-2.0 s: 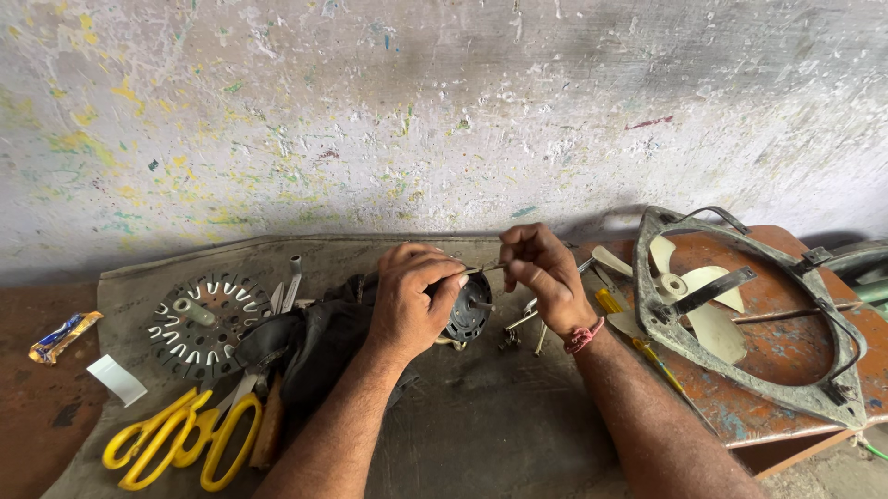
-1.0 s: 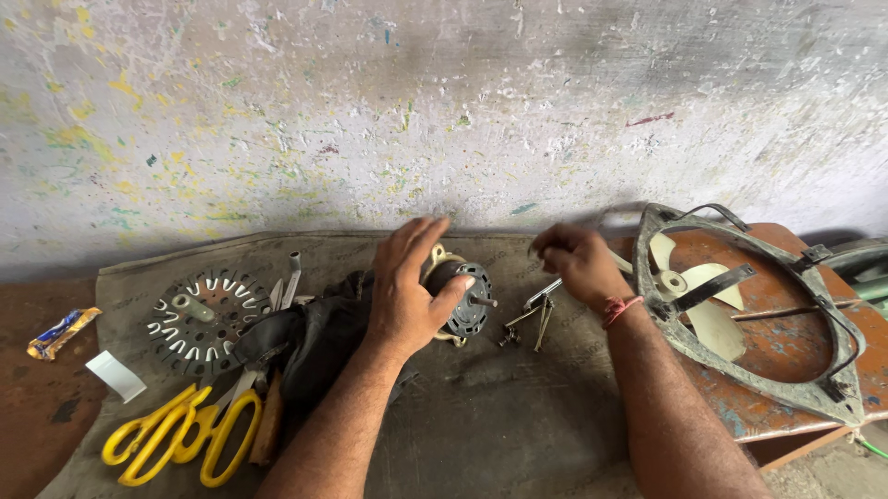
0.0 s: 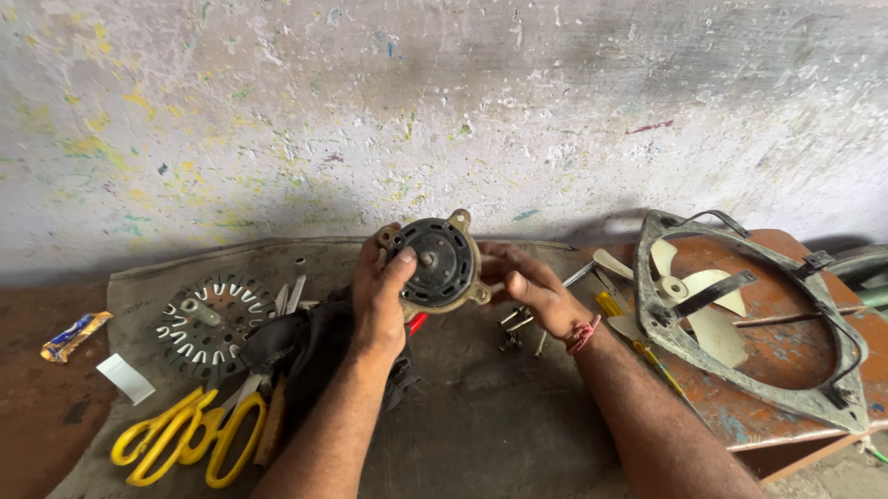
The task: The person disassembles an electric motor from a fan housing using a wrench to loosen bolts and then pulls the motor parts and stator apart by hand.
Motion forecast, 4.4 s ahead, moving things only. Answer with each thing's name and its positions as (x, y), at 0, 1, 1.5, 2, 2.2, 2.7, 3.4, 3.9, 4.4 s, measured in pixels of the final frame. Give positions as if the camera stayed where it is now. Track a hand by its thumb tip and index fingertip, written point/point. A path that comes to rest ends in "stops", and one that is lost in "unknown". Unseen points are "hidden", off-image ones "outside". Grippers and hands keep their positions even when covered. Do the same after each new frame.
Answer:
motor half with copper stator and beige flange: (427, 269) (450, 273) (443, 297) stops
dark motor cover with rotor and shaft: (433, 262) (479, 280) (477, 297) stops
left hand: (407, 253)/(400, 223) (492, 320)/(452, 253) (471, 348)/(447, 248) (475, 366)/(455, 266) (474, 368)/(447, 261) (471, 354)/(451, 267) stops
right hand: (509, 280)/(480, 244) (473, 316)/(477, 249) (474, 340)/(472, 266) (479, 356)/(466, 262) (478, 355)/(467, 263) (473, 350)/(465, 266) stops

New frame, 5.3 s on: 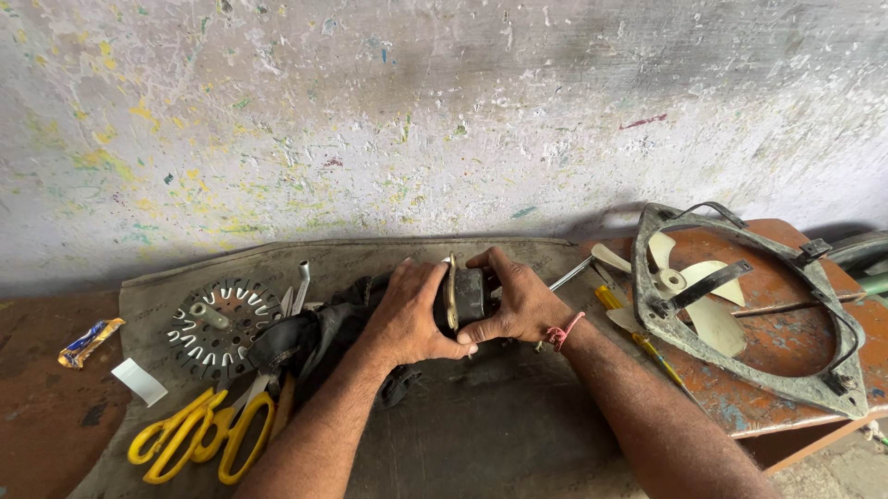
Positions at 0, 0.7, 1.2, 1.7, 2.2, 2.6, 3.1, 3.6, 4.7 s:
dark motor cover with rotor and shaft: (469, 295) (475, 294) (487, 288) (515, 278) (533, 251) (529, 252) (524, 256) (520, 257) (521, 249)
left hand: (469, 354)/(447, 265) (468, 351)/(445, 263) (465, 352)/(435, 261) (466, 352)/(435, 258) (452, 352)/(438, 259) (452, 352)/(438, 259) (453, 351)/(436, 258) (450, 342)/(438, 258) (452, 336)/(434, 239)
right hand: (464, 347)/(472, 266) (480, 337)/(473, 264) (488, 330)/(480, 258) (522, 316)/(506, 248) (525, 288)/(538, 222) (519, 293)/(531, 217) (517, 296)/(519, 221) (511, 290)/(516, 222) (491, 293)/(474, 254)

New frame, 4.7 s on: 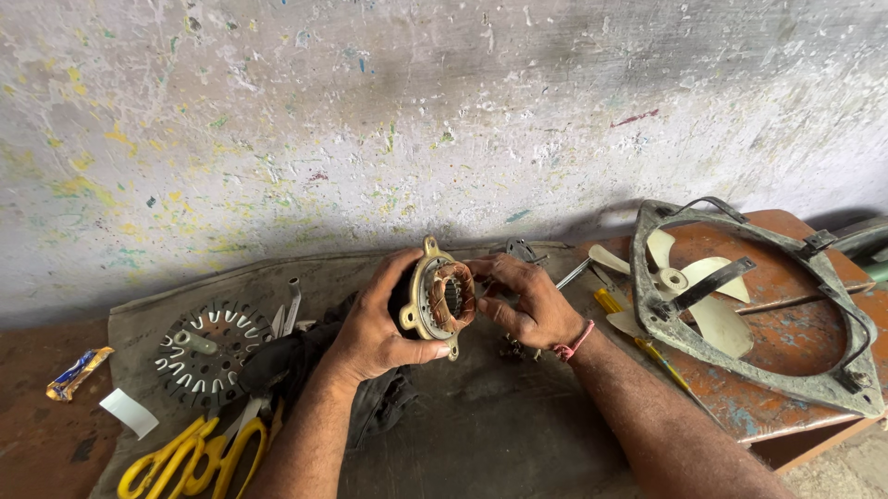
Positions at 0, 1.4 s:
motor half with copper stator and beige flange: (437, 295) (463, 340)
left hand: (445, 351)/(423, 253) (452, 376)/(492, 288)
right hand: (484, 304)/(465, 265) (492, 311)/(490, 306)

